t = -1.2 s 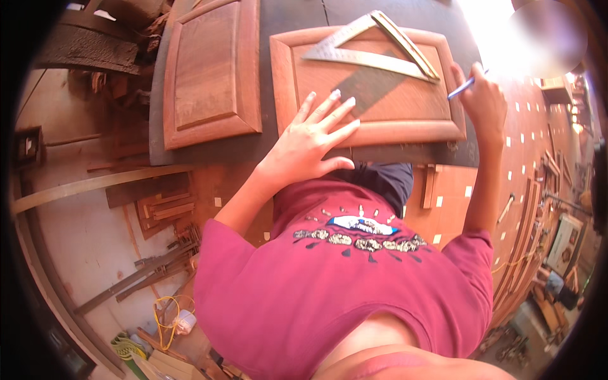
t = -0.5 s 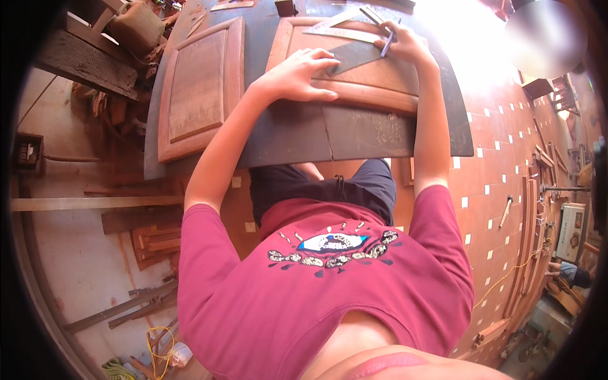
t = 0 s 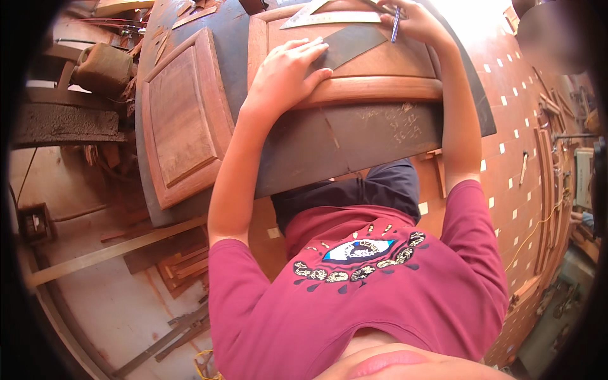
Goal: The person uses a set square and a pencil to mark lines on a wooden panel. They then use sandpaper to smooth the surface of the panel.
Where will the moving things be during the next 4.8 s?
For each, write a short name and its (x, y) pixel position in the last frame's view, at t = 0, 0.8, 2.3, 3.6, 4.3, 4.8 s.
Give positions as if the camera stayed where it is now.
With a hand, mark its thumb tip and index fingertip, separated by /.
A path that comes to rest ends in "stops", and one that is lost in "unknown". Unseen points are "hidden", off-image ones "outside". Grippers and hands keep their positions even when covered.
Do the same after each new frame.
metal triangular set square: (338, 9) (345, 11) outside stops
blue pencil: (395, 24) hidden outside outside stops
dark rectangular sanding sheet: (346, 46) (346, 46) (330, 52) (327, 51) (353, 58) (419, 1)
left hand: (326, 71)/(325, 47) (322, 79)/(309, 42) (330, 75)/(310, 46) (315, 58)/(292, 32) (285, 34)/(274, 11) (316, 59)/(283, 38)
right hand: (381, 18)/(380, 10) outside/(426, 1) outside (349, 46)/(356, 27) (371, 41)/(366, 36) (429, 6)/(434, 3)

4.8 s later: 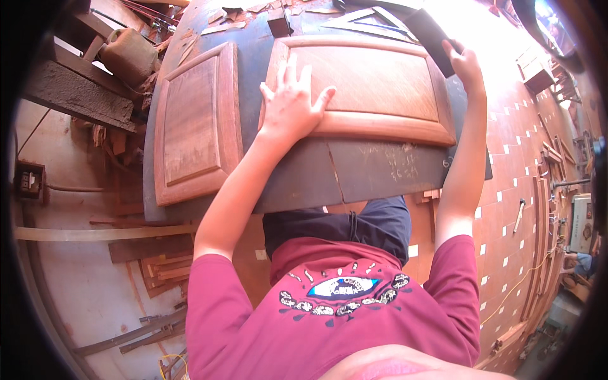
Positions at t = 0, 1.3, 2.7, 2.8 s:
reddish wooden cabinet door panel: (359, 85) (402, 117) (399, 127) (399, 127)
dark rectangular sanding sheet: (433, 41) (425, 70) (396, 92) (394, 87)
left hand: (328, 88)/(301, 63) (355, 53)/(353, 40) (363, 222)/(410, 204) (363, 221)/(410, 203)
right hand: (442, 47)/(447, 44) (455, 94)/(451, 87) (401, 109)/(397, 88) (397, 104)/(395, 85)

